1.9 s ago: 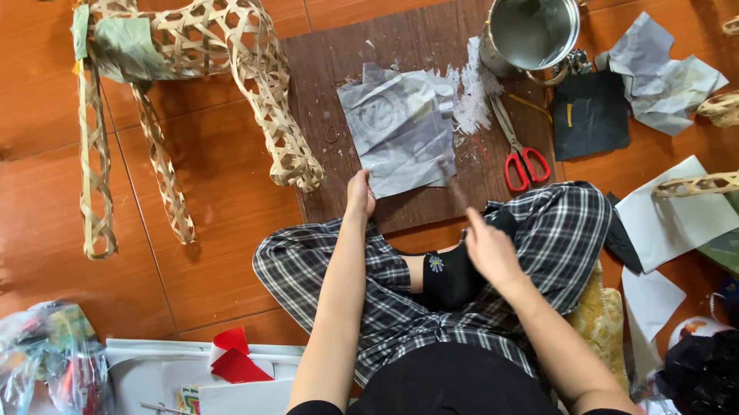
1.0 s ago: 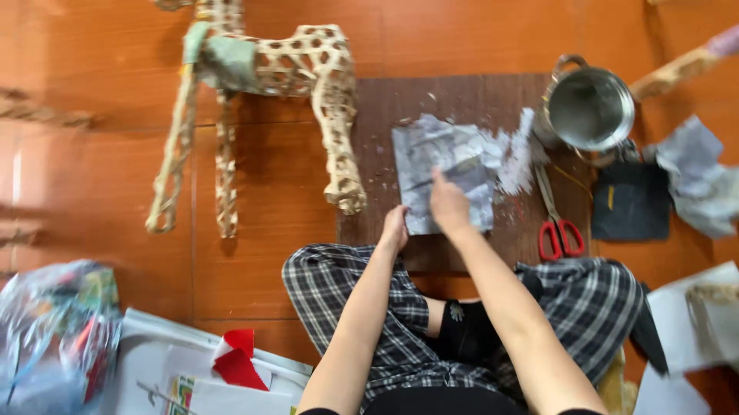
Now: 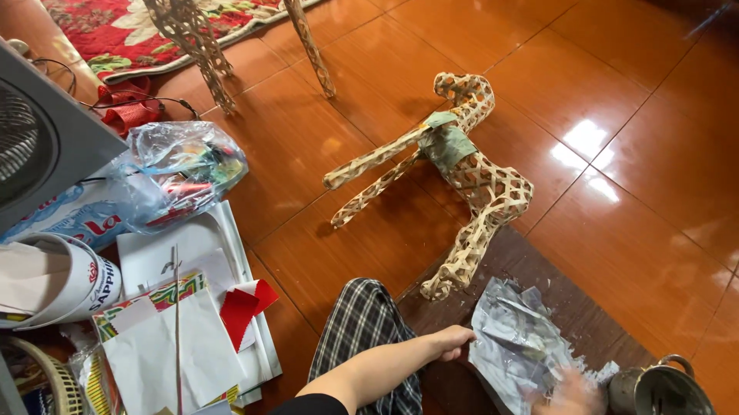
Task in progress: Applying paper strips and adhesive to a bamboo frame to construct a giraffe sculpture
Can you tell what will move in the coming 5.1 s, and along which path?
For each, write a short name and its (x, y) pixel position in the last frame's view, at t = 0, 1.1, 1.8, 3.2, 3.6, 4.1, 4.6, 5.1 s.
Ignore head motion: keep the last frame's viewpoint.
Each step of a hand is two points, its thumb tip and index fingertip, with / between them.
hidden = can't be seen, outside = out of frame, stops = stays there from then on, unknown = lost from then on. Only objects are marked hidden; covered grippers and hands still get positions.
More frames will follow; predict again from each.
woven bamboo giraffe frame: (471, 171) (464, 207) (457, 212) (452, 205) (451, 207) (450, 207) (450, 211) (439, 175)
dark stick glue brush: (545, 371) (680, 408) stops
grey paper sheet: (516, 344) (517, 380) (494, 289) (504, 248) (494, 276) (497, 273) (497, 263) (478, 229)
left hand: (477, 337)/(478, 346) (495, 303)/(511, 286) (472, 253)/(467, 262) (498, 267)/(482, 250) (497, 274)/(488, 259) (495, 275)/(488, 269) (482, 267)/(487, 275) (475, 244)/(459, 214)
right hand: (494, 384)/(511, 356) (551, 372)/(528, 354) (530, 236)/(538, 251) (503, 261)/(516, 267) (530, 312)/(521, 310) (509, 279)/(518, 278) (491, 278)/(496, 271) (511, 315)/(532, 305)

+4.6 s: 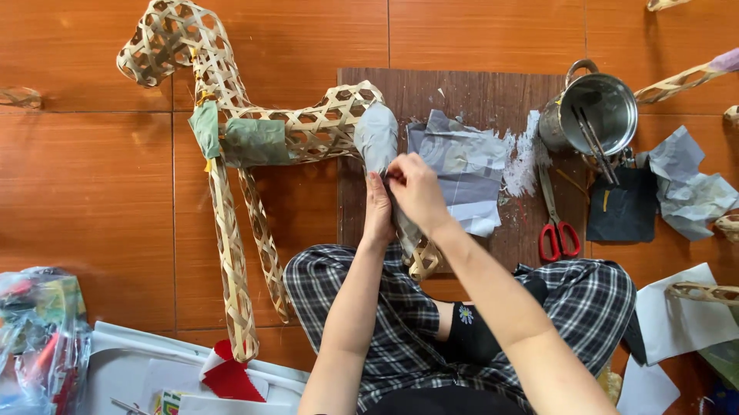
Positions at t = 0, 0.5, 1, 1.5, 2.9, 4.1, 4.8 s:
woven bamboo giraffe frame: (293, 135) (240, 117) (216, 116) stops
dark stick glue brush: (595, 145) (595, 145) (595, 145) (581, 126) (432, 170) (428, 194) (426, 191)
grey paper sheet: (381, 156) (334, 143) (303, 147) stops
grey paper sheet: (458, 171) (458, 171) (457, 168) (443, 177) (416, 180) stops
left hand: (371, 168)/(382, 164) (346, 164)/(303, 141) (420, 206)/(395, 190) (395, 209)/(389, 207) (398, 212)/(396, 206) (377, 202)/(378, 201) (380, 207)/(381, 207)
right hand: (387, 181)/(386, 172) (428, 181)/(438, 154) (419, 205)/(427, 174) (556, 142)/(575, 124) (456, 205)/(449, 181) (429, 223)/(426, 201) (433, 213)/(426, 190)

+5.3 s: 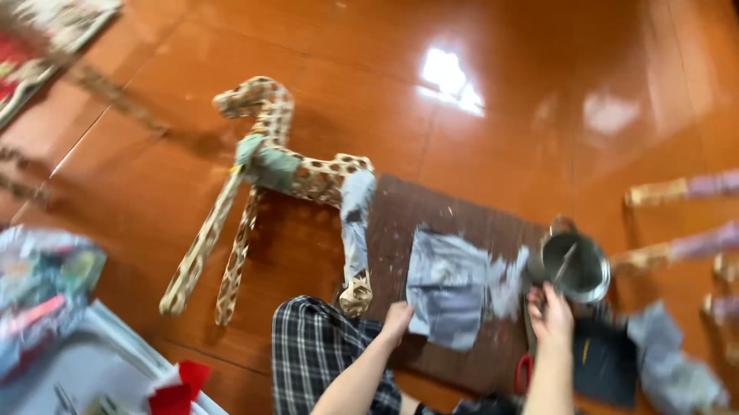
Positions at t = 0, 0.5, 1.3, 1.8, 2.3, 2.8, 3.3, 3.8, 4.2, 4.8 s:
woven bamboo giraffe frame: (304, 176) (304, 176) (366, 135) (396, 143) (405, 164) (413, 160) (412, 165) (414, 184) (411, 181) (421, 170)
grey paper sheet: (447, 288) (457, 273) (501, 299) (465, 374) (394, 265) (385, 231) (379, 233) (373, 251) (366, 240) (376, 220)
left hand: (417, 303)/(420, 312) (433, 300)/(433, 308) (315, 186)/(324, 198) (436, 232)/(436, 228) (375, 228)/(377, 217) (381, 196)/(374, 175) (376, 198)/(376, 179) (371, 200)/(362, 183) (383, 204)/(365, 195) (385, 201)/(360, 183)
right hand: (553, 280)/(550, 277) (441, 335)/(451, 308) (544, 333)/(541, 321) (529, 391)/(508, 380) (377, 211)/(385, 211) (377, 176)/(384, 172) (374, 217)/(380, 194) (373, 222)/(373, 218) (370, 228)/(369, 211) (423, 249)/(400, 242)

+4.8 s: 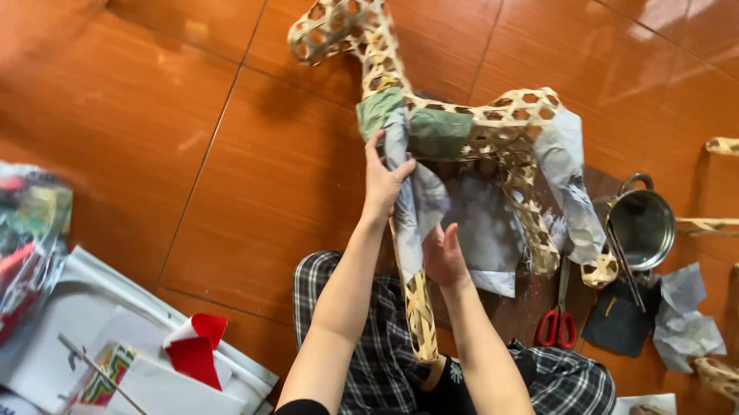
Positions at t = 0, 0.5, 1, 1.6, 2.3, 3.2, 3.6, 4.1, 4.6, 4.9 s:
woven bamboo giraffe frame: (473, 133) (472, 142) (464, 130) (490, 154) (319, 98) (316, 81) stops
dark stick glue brush: (625, 263) (625, 263) (625, 263) (625, 263) (625, 263) (625, 263) (618, 256) (576, 328) (467, 256) (511, 347)
grey paper sheet: (410, 196) (401, 186) (389, 169) (410, 168) stops
grey paper sheet: (483, 231) (483, 231) (483, 231) (483, 231) (483, 231) (474, 239) (471, 234) (464, 226) (452, 222) (451, 219)
left hand: (414, 162)/(379, 131) (392, 211)/(400, 219) (392, 193)/(374, 169) (423, 246)/(423, 239) (410, 187)/(409, 168) (426, 244)/(411, 225) (414, 230)/(407, 225) (405, 232)/(403, 227) (400, 239)/(402, 239) (398, 237)/(399, 237)
right hand: (450, 222)/(420, 208) (390, 212)/(394, 185) (402, 290)/(407, 251) (461, 239)/(436, 210) (440, 250)/(458, 226) (481, 252)/(486, 231) (590, 264)/(592, 258) (539, 320)/(539, 304) (440, 284)/(445, 261) (475, 350)/(473, 336)

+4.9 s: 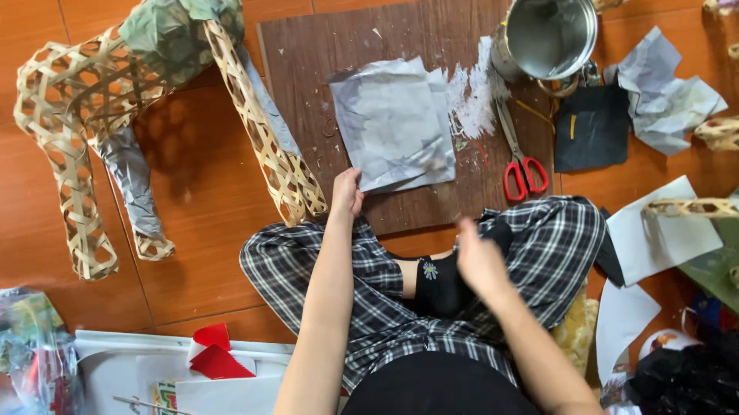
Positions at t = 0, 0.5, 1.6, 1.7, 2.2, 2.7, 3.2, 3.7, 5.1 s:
woven bamboo giraffe frame: (121, 71) (121, 71) (121, 71) (121, 71) (121, 71) (121, 71) (155, 85) (209, 98) (228, 124)
dark stick glue brush: (460, 221) (391, 134) (405, 127) (391, 132) (532, 103) (547, 88) stops
grey paper sheet: (388, 124) (393, 119) (373, 128) (376, 127) (384, 153) (368, 172) (355, 316) (307, 163) (331, 165)
left hand: (357, 167)/(358, 167) (357, 164)/(357, 166) (353, 177)/(355, 177) (355, 176)/(357, 176) (375, 181)/(382, 184) (372, 180)/(377, 181) (302, 130)/(309, 125) (286, 149)/(291, 137) (336, 72)/(308, 73)
right hand: (453, 239)/(450, 227) (414, 169)/(408, 155) (424, 150)/(419, 141) (418, 152)/(416, 143) (548, 94)/(522, 89) (404, 180)/(396, 174) (449, 211)/(425, 225) (302, 63)/(315, 72) (295, 121)/(297, 74)

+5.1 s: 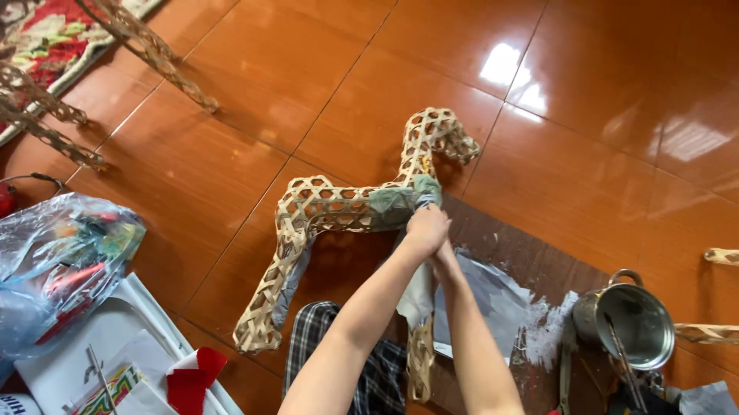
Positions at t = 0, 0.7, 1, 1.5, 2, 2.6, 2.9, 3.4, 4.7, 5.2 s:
woven bamboo giraffe frame: (364, 209) (365, 195) (365, 192) (362, 192) (375, 194) (373, 196) (383, 195) (358, 135) stops
dark stick glue brush: (625, 360) (625, 360) (625, 360) (625, 360) (625, 360) (625, 360) (625, 360) (625, 360) (535, 353) (447, 314)
grey paper sheet: (418, 282) (433, 247) (437, 248) (450, 249) (446, 211) (438, 222) (446, 235) (418, 168) stops
grey paper sheet: (485, 305) (485, 305) (485, 305) (485, 305) (485, 305) (485, 305) (485, 305) (485, 305) (487, 289) (483, 288)
left hand: (452, 220)/(431, 208) (435, 219)/(426, 189) (441, 213)/(425, 185) (439, 212)/(422, 184) (446, 276)/(432, 262) (443, 246)/(420, 227) (434, 228)/(421, 221) (422, 310)/(425, 299) (426, 302)/(423, 294) (433, 296)/(428, 296)
right hand: (412, 236)/(433, 209) (451, 286)/(416, 288) (438, 269)/(426, 266) (477, 256)/(451, 239) (418, 245)/(424, 224) (431, 303)/(438, 285) (427, 312)/(441, 293) (419, 252)/(426, 232) (534, 384)/(535, 356) (444, 365)/(453, 337)

